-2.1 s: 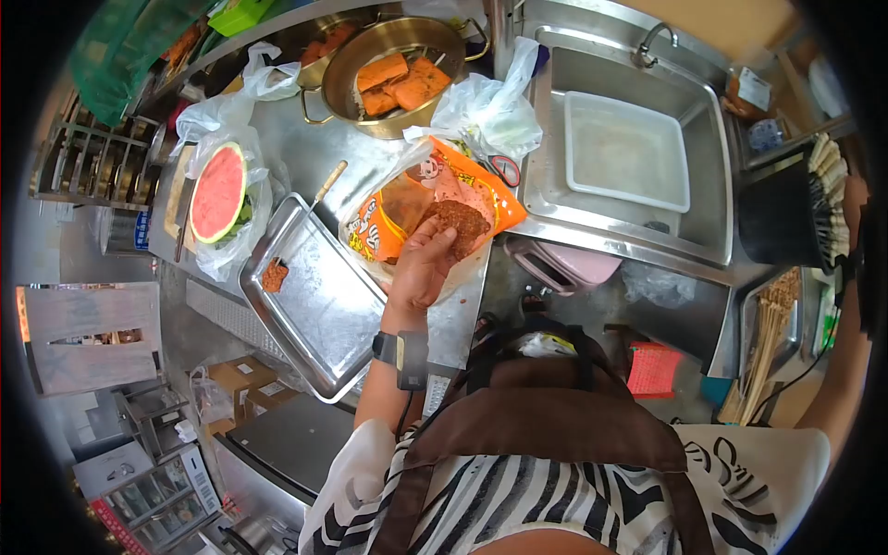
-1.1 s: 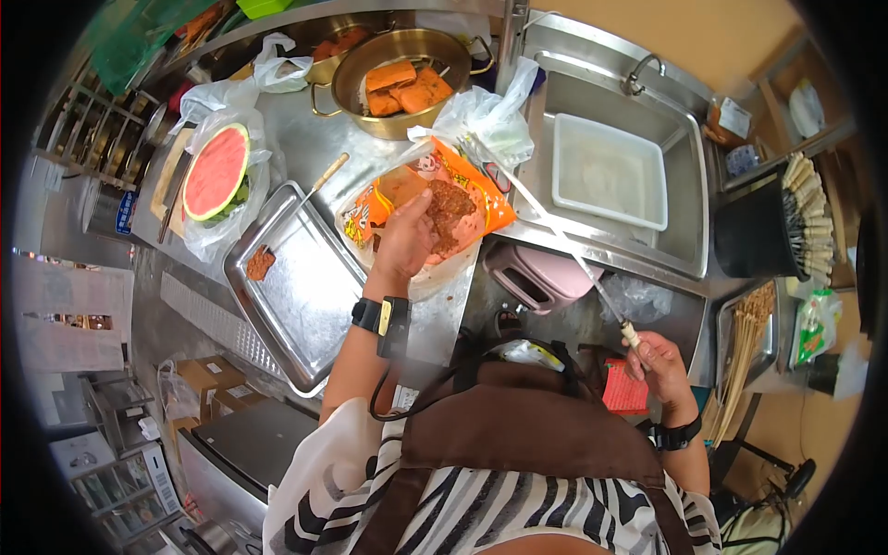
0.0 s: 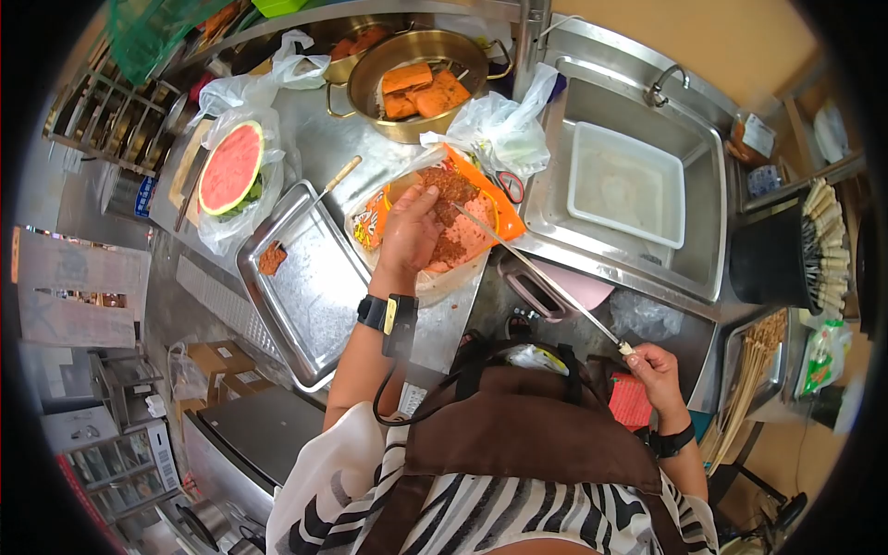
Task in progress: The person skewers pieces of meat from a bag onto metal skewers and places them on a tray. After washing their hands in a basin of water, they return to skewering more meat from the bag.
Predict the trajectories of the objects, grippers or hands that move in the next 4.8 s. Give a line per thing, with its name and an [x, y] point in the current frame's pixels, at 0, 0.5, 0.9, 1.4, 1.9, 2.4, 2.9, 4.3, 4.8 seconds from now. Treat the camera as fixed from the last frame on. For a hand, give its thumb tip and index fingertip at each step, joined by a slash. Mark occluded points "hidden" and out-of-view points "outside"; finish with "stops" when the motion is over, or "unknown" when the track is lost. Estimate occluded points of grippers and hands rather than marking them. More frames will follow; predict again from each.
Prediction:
piece of red marinated meat: [447, 191] [450, 189] [450, 192] [455, 200] [463, 202] [461, 200] [462, 202] [474, 217] [495, 224]
left hand: [435, 190]/[442, 177] [440, 188]/[447, 175] [453, 195]/[448, 179] [447, 198]/[448, 184] [459, 204]/[463, 186] [461, 207]/[458, 185] [463, 213]/[454, 186] [453, 206]/[462, 194] [477, 214]/[484, 202]
right hand: [630, 360]/[628, 362] [629, 357]/[626, 360] [623, 358]/[621, 363] [620, 361]/[618, 361] [614, 357]/[613, 358] [619, 359]/[618, 360] [615, 358]/[615, 360] [612, 359]/[612, 359] [604, 348]/[603, 345]

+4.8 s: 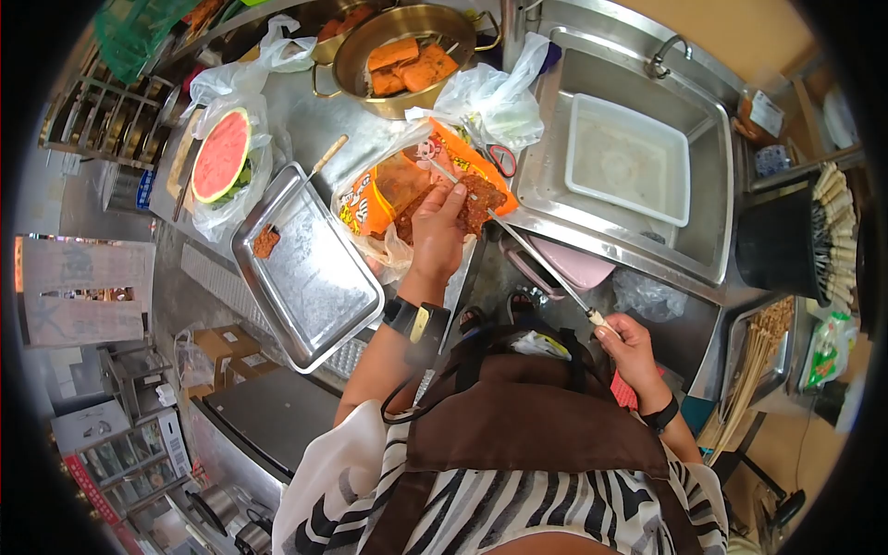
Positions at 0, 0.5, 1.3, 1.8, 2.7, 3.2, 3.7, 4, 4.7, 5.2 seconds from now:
piece of red marinated meat: [479, 198] [481, 201] [478, 197] [471, 198] [469, 204] [462, 213] [467, 215] [470, 217] stops
piece of red marinated meat: hidden [421, 212] [427, 201] [418, 196] [421, 201] [419, 204] [420, 192] stops
left hand: [459, 188]/[467, 176] [411, 212]/[415, 206] [433, 210]/[432, 207] [414, 197]/[418, 182] [406, 192]/[404, 178] [407, 189]/[408, 177] [406, 184]/[406, 169] stops
right hand: [598, 331]/[598, 328] [609, 325]/[603, 320] [607, 317]/[601, 314] [607, 315]/[601, 312] [603, 316]/[598, 312] [604, 317]/[599, 312] [609, 320]/[604, 315] [612, 323]/[607, 315] stops

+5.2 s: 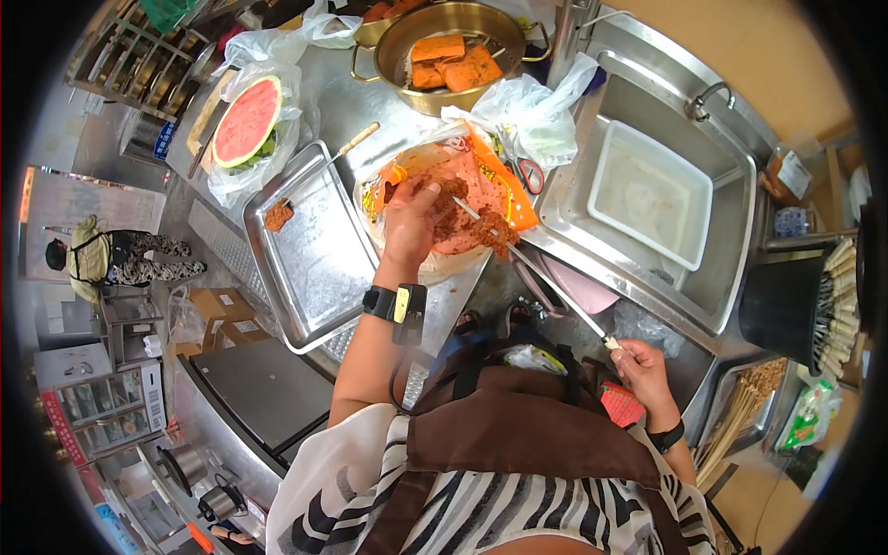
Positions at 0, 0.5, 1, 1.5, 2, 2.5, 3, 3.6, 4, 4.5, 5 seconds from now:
metal skewer with wooden handle: [545, 279] [542, 275] [544, 278] [543, 278] [546, 279] [539, 276] [537, 273] [535, 269] [536, 263] [517, 255] [321, 210]
piece of red marinated meat: [494, 232] [491, 228] [493, 233] [492, 229] [498, 232] [492, 229] [490, 227] [495, 225] [497, 226] [464, 225] [281, 230]
piece of red marinated meat: [447, 194] [454, 198] [459, 200] [464, 201] [466, 201] [472, 207] [467, 207] [473, 204] [477, 205] [435, 209] [260, 230]
left hand: [435, 184]/[437, 169] [442, 189]/[442, 173] [442, 193]/[446, 179] [454, 197]/[463, 183] [461, 202]/[469, 184] [468, 203]/[471, 185] [470, 203]/[481, 198] [480, 202]/[490, 196] [483, 205]/[492, 197] [422, 207]/[432, 198] [249, 241]/[260, 227]
right hand: [615, 353]/[612, 348] [612, 349]/[609, 347] [614, 352]/[610, 349] [611, 353]/[607, 348] [616, 354]/[611, 348] [608, 351]/[605, 345] [606, 349]/[604, 342] [601, 346]/[597, 339] [601, 336]/[597, 330] [591, 316]/[588, 309] [353, 202]/[360, 190]

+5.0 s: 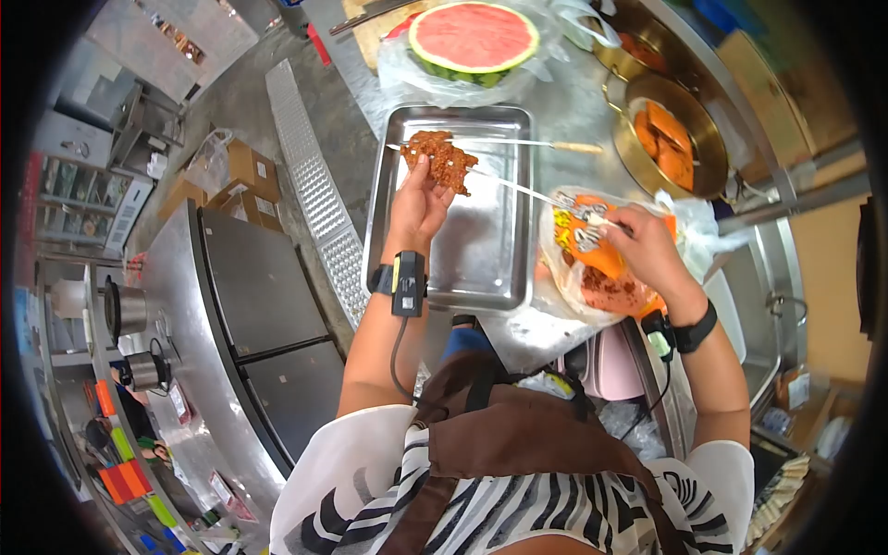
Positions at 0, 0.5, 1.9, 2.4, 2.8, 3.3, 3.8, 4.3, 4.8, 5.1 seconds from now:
metal skewer with wooden handle: [516, 187] [506, 165] [509, 171] [518, 165] stops
orange printed meat bag: [610, 254] [610, 254] [610, 254] [610, 254] [608, 248] [586, 230] [591, 235] [592, 238] [593, 239] [589, 226]
left hand: [425, 159]/[442, 153] [418, 153]/[426, 151] [437, 175]/[439, 166] [439, 158]/[448, 163] [647, 283]/[644, 288] [588, 246]/[616, 225] [586, 279]/[582, 254] [579, 273]/[578, 245] [558, 272]/[577, 234] [553, 281]/[563, 257]
right hand: [606, 232]/[611, 223] [561, 165]/[566, 165] [570, 172]/[574, 165] [601, 172]/[603, 148] [672, 292]/[672, 282] [629, 288]/[628, 277] [609, 276]/[616, 261] [638, 274]/[638, 271] [609, 252]/[603, 227] [612, 199]/[610, 174]

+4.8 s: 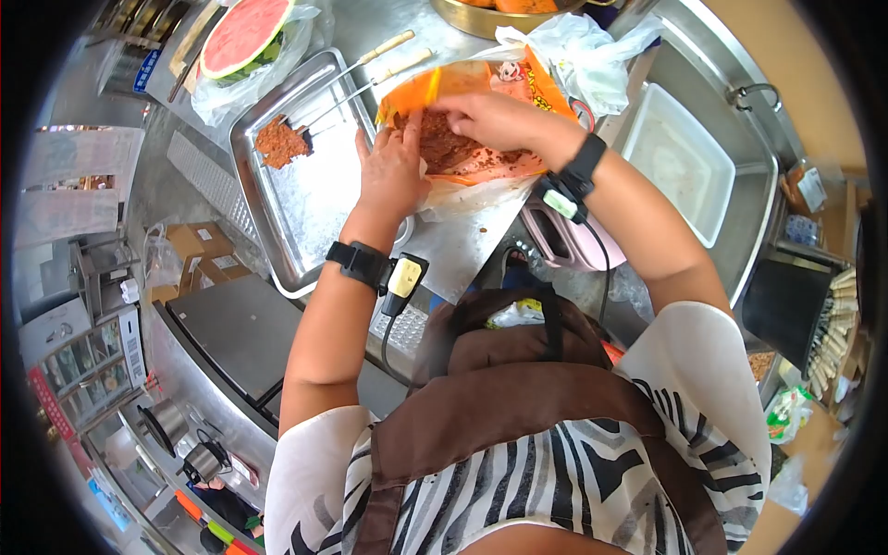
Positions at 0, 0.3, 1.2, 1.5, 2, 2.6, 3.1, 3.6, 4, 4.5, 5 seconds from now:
orange printed meat bag: [475, 119] [459, 109] [476, 106] [483, 113] [482, 113] [482, 106] [480, 118] [483, 114] [486, 108] [488, 113] [477, 108]
left hand: [418, 176]/[413, 128] [413, 189]/[410, 159] [398, 149]/[390, 119] [397, 145]/[392, 115] [388, 140]/[396, 116] [392, 142]/[386, 120] [414, 144]/[411, 119] [457, 142]/[461, 93] [440, 118]/[442, 81] [435, 137]/[434, 104] [456, 129]/[441, 105]
right hand: [456, 123]/[437, 103] [422, 71]/[406, 50] [433, 99]/[438, 89] [450, 98]/[455, 93] [429, 118]/[421, 102] [407, 143]/[403, 125] [451, 116]/[456, 105] [499, 95]/[490, 79] [487, 68]/[486, 54] [456, 137]/[466, 129] [451, 74]/[454, 78]

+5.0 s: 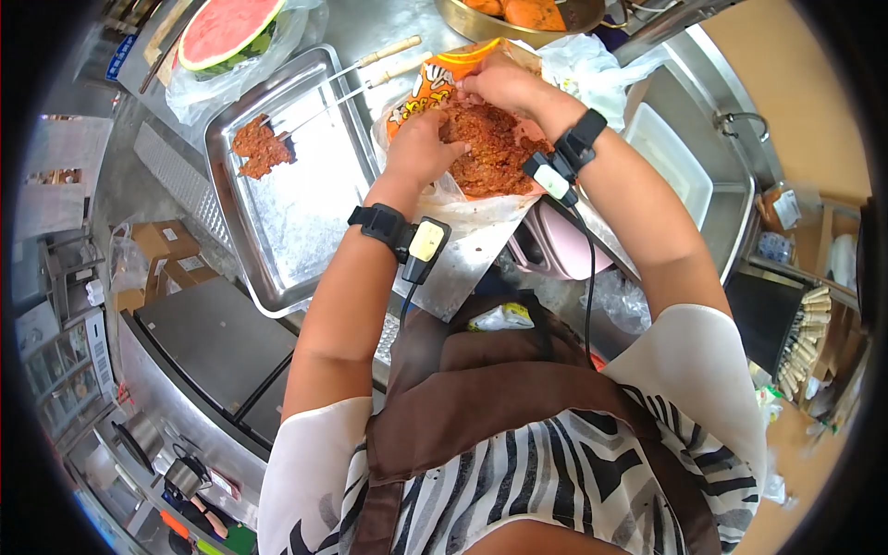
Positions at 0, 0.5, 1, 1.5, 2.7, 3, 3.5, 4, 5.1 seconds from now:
orange printed meat bag: [472, 119] [482, 120] [487, 123] [478, 131] [497, 132] [489, 129] [499, 132] [507, 134] [501, 126]
left hand: [460, 147]/[444, 119] [451, 135]/[440, 127] [434, 160]/[431, 134] [443, 146]/[436, 117] [480, 156]/[475, 155] [472, 153]/[474, 149] [447, 148]/[454, 136] [471, 150]/[482, 137] [473, 146]/[489, 138]
right hand: [459, 87]/[461, 91] [467, 89]/[472, 94] [460, 155]/[450, 144] [486, 137]/[487, 139] [495, 120]/[507, 118] [495, 150]/[497, 129] [539, 130]/[522, 110] [529, 153]/[515, 126] [576, 176]/[574, 173]

